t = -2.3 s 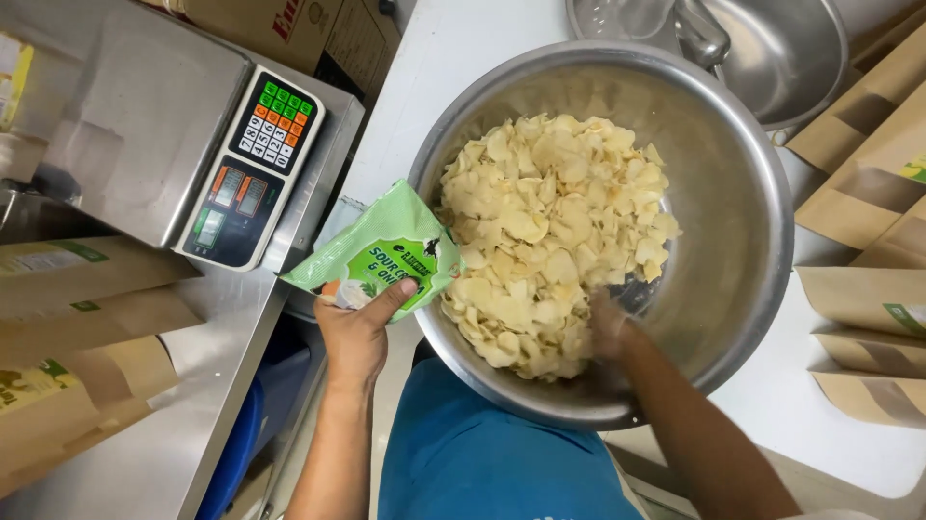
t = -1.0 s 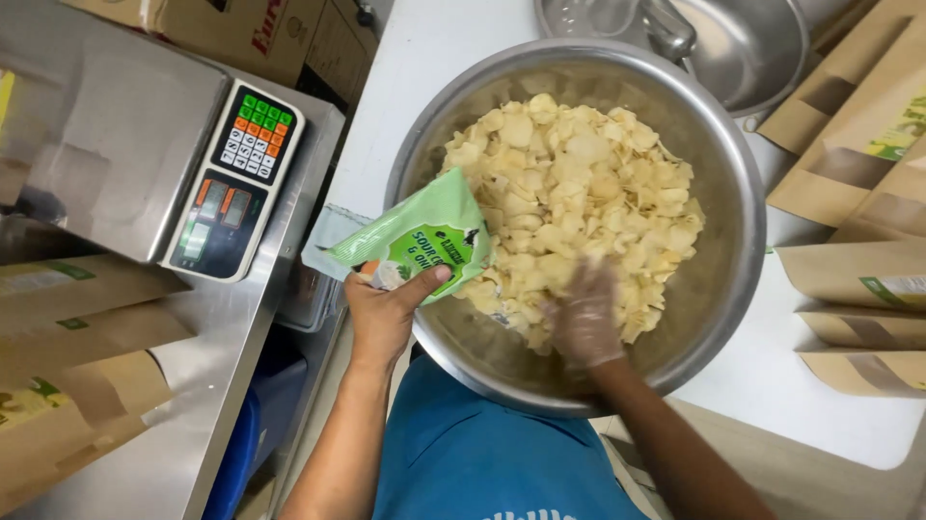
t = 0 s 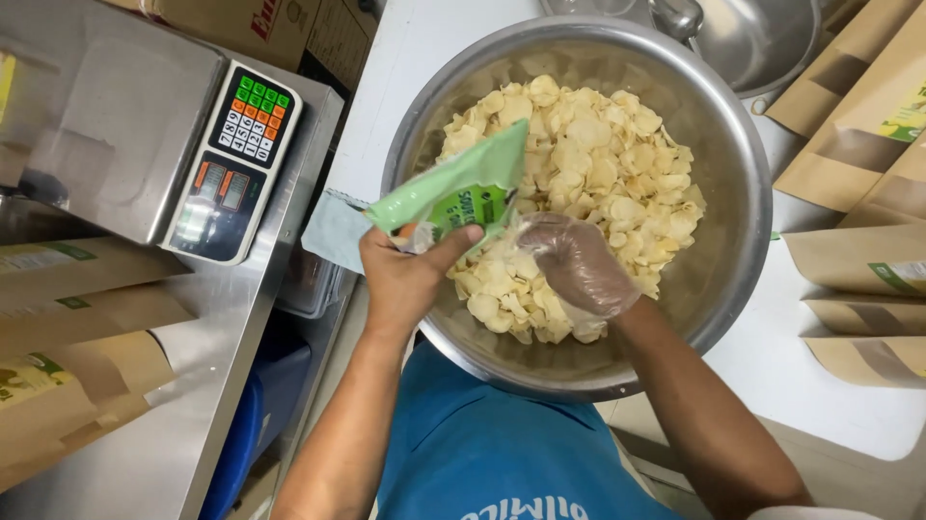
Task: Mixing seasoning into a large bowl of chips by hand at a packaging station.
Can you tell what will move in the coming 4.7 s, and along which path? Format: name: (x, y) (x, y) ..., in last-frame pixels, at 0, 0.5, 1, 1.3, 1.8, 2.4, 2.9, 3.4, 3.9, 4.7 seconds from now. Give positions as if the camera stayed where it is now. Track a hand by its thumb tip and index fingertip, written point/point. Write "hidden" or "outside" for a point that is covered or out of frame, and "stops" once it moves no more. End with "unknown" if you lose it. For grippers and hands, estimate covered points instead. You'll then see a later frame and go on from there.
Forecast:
green sour cream and onion seasoning packet: (460, 195) (449, 200) (427, 204) (389, 213) (374, 230) (410, 218) (465, 219) (536, 225) (448, 190) (372, 216)
pile of pale yellow chips: (576, 199) (576, 199) (563, 206) (548, 204) (538, 218) (545, 197) (567, 202) (567, 202) (567, 202) (538, 215)
left hand: (488, 227)/(458, 195) (480, 233)/(448, 199) (458, 240)/(428, 208) (422, 237)/(390, 208) (407, 257)/(374, 228) (443, 246)/(413, 215) (498, 260)/(471, 224) (535, 255)/(518, 223) (476, 226)/(450, 202) (410, 237)/(381, 215)
right hand: (534, 254)/(509, 242) (621, 207)/(601, 188) (653, 221)/(674, 196) (586, 243)/(620, 212) (603, 200)/(608, 168) (495, 299)/(496, 284) (561, 231)/(560, 219) (569, 222)/(560, 225) (612, 155)/(600, 143) (582, 229)/(578, 249)

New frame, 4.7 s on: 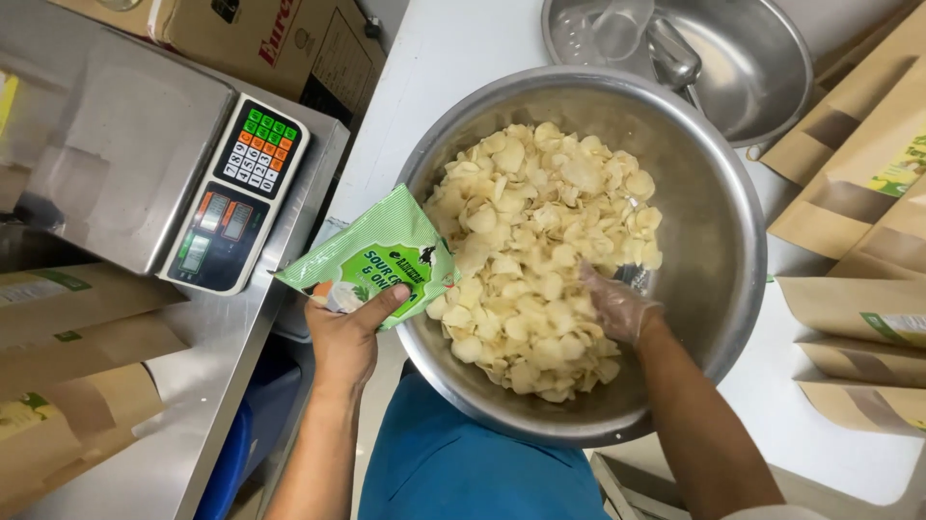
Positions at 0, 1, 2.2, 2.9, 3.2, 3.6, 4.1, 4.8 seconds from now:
green sour cream and onion seasoning packet: (379, 263) (311, 246) (499, 279) (383, 267) (446, 257) (446, 263) (500, 302) (97, 74)
pile of pale yellow chips: (541, 257) (550, 258) (583, 232) stops
left hand: (417, 285)/(388, 262) (335, 262)/(313, 234) (513, 313)/(488, 284) (362, 293)/(405, 261) (427, 280)/(462, 252) (437, 274)/(445, 241) (478, 299)/(489, 281) (76, 91)/(70, 95)
right hand: (581, 267)/(577, 284) (552, 266)/(555, 234) (536, 264)/(536, 248) (597, 244)/(593, 225) (603, 277)/(601, 259) (505, 308)/(516, 277) (520, 286)/(508, 285) (585, 274)/(596, 276)

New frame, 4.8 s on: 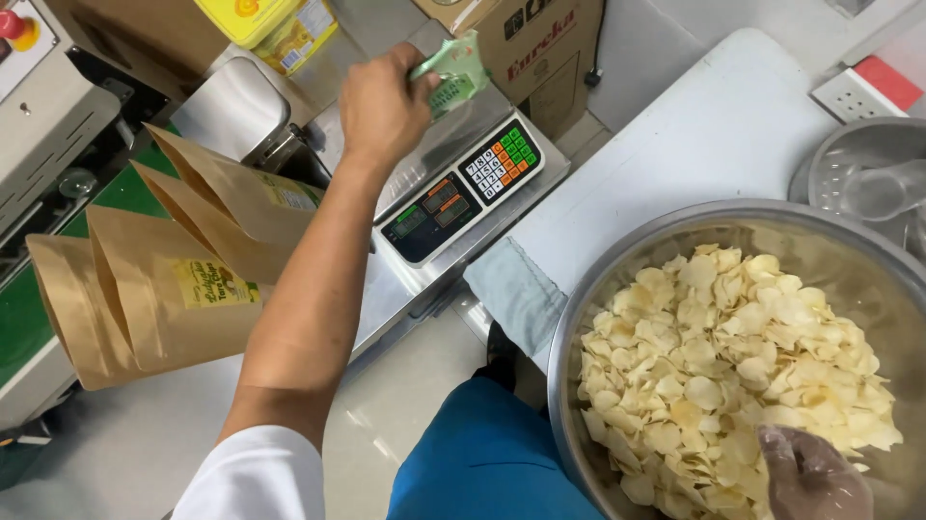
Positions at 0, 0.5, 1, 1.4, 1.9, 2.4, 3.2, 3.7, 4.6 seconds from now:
green sour cream and onion seasoning packet: (453, 72) (417, 85) (337, 45) (344, 39) (370, 38) (405, 66) (407, 77) (408, 122) (388, 120)
left hand: (432, 79)/(425, 80) (388, 73)/(380, 74) (296, 39)/(284, 51) (309, 39)/(306, 48) (338, 40)/(332, 43) (381, 64)/(373, 64) (387, 77)/(378, 77) (384, 105)/(367, 94) (553, 288)/(552, 294)
right hand: (769, 427)/(772, 431) (609, 235)/(620, 265) (547, 164)/(555, 167) (530, 165)/(533, 184) (553, 176)/(557, 188) (554, 175)/(561, 190) (536, 159)/(553, 193) (651, 269)/(654, 282) outside

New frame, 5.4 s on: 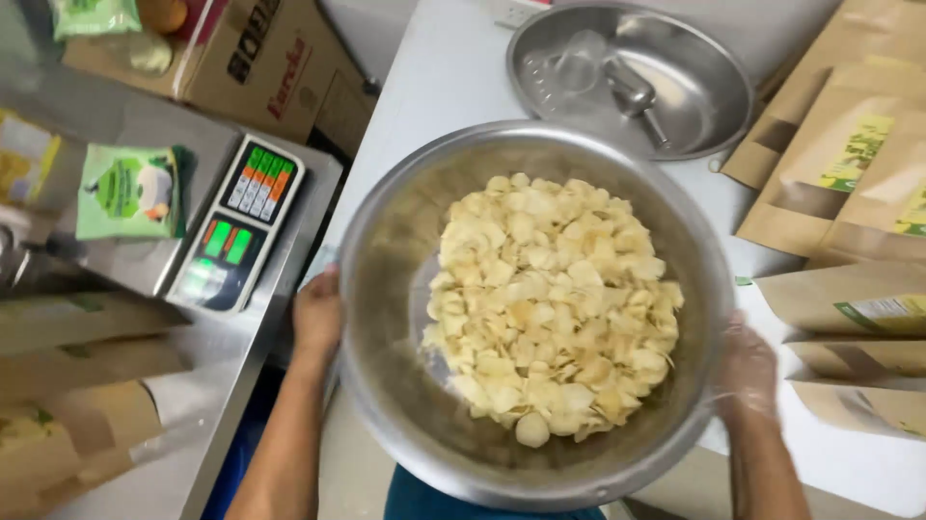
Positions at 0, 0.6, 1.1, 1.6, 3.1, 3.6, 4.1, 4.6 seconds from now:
green sour cream and onion seasoning packet: (132, 191) (132, 191) (132, 191) (132, 191) (132, 191) (132, 191) (153, 191) (119, 156)
large steel mixing bowl: (535, 313) (660, 203) (607, 337) (598, 270) (579, 263) stops
pile of pale yellow chips: (553, 306) (638, 185) (557, 318) (582, 208) (553, 266) (556, 274) (548, 251) (554, 270)
left hand: (342, 276)/(355, 283) (318, 293)/(330, 325) (386, 247)/(399, 264) (320, 210)/(323, 254) (386, 460)/(393, 476) (289, 318)/(283, 308) (136, 225)/(145, 240) (101, 196)/(95, 200)
right hand: (736, 328)/(724, 335) (883, 382)/(882, 398) (814, 364)/(791, 392) (864, 327)/(837, 353) (524, 254)/(526, 229) (558, 263)/(589, 244) (560, 295)/(558, 264) (502, 238)/(531, 221)

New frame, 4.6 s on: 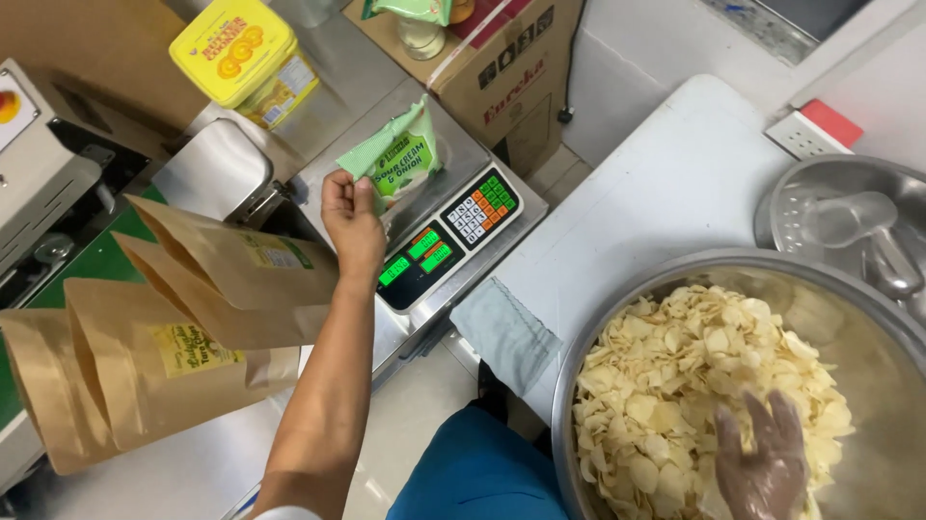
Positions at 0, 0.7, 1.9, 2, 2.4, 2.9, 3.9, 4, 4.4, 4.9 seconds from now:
green sour cream and onion seasoning packet: (394, 155) (631, 364) (779, 412) (740, 379) (654, 356) (687, 390) (706, 417) (661, 374) (582, 343) (560, 366)
pile of pale yellow chips: (706, 402) (706, 402) (706, 402) (706, 402) (706, 402) (706, 402) (706, 402) (706, 402) (706, 402) (697, 419)
left hand: (361, 182)/(357, 185) (580, 337)/(566, 305) (757, 457)/(743, 392) (756, 433)/(724, 363) (640, 395)/(639, 341) (682, 422)/(679, 369) (692, 451)/(693, 409) (663, 416)/(650, 376) (601, 376)/(578, 337) (549, 376)/(563, 353)
right hand: (717, 404)/(743, 392) (647, 398)/(653, 390) (758, 432)/(759, 408) (766, 428)/(767, 391) (881, 430)/(865, 414) outside (714, 436)/(707, 417) (670, 409)/(674, 384) (797, 391)/(799, 395) (763, 480)/(756, 480)

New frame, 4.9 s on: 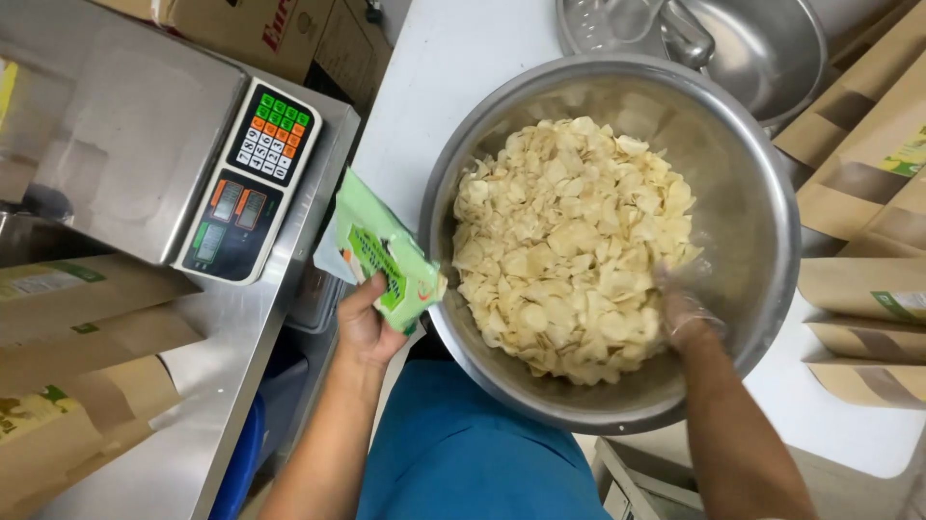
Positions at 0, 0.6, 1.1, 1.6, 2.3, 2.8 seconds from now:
green sour cream and onion seasoning packet: (385, 253) (387, 264) (392, 265) (380, 280) (472, 268) (542, 296)
pile of pale yellow chips: (573, 250) (572, 244) (576, 234) (596, 238) stops
left hand: (383, 268)/(394, 240) (387, 279)/(390, 249) (397, 278)/(398, 251) (380, 289)/(382, 264) (488, 296)/(465, 257) (531, 308)/(517, 279)
right hand: (633, 273)/(633, 277) (604, 282)/(628, 287) (545, 241)/(570, 245) (593, 293)/(595, 246) (571, 285)/(569, 273) (551, 277)/(544, 260)

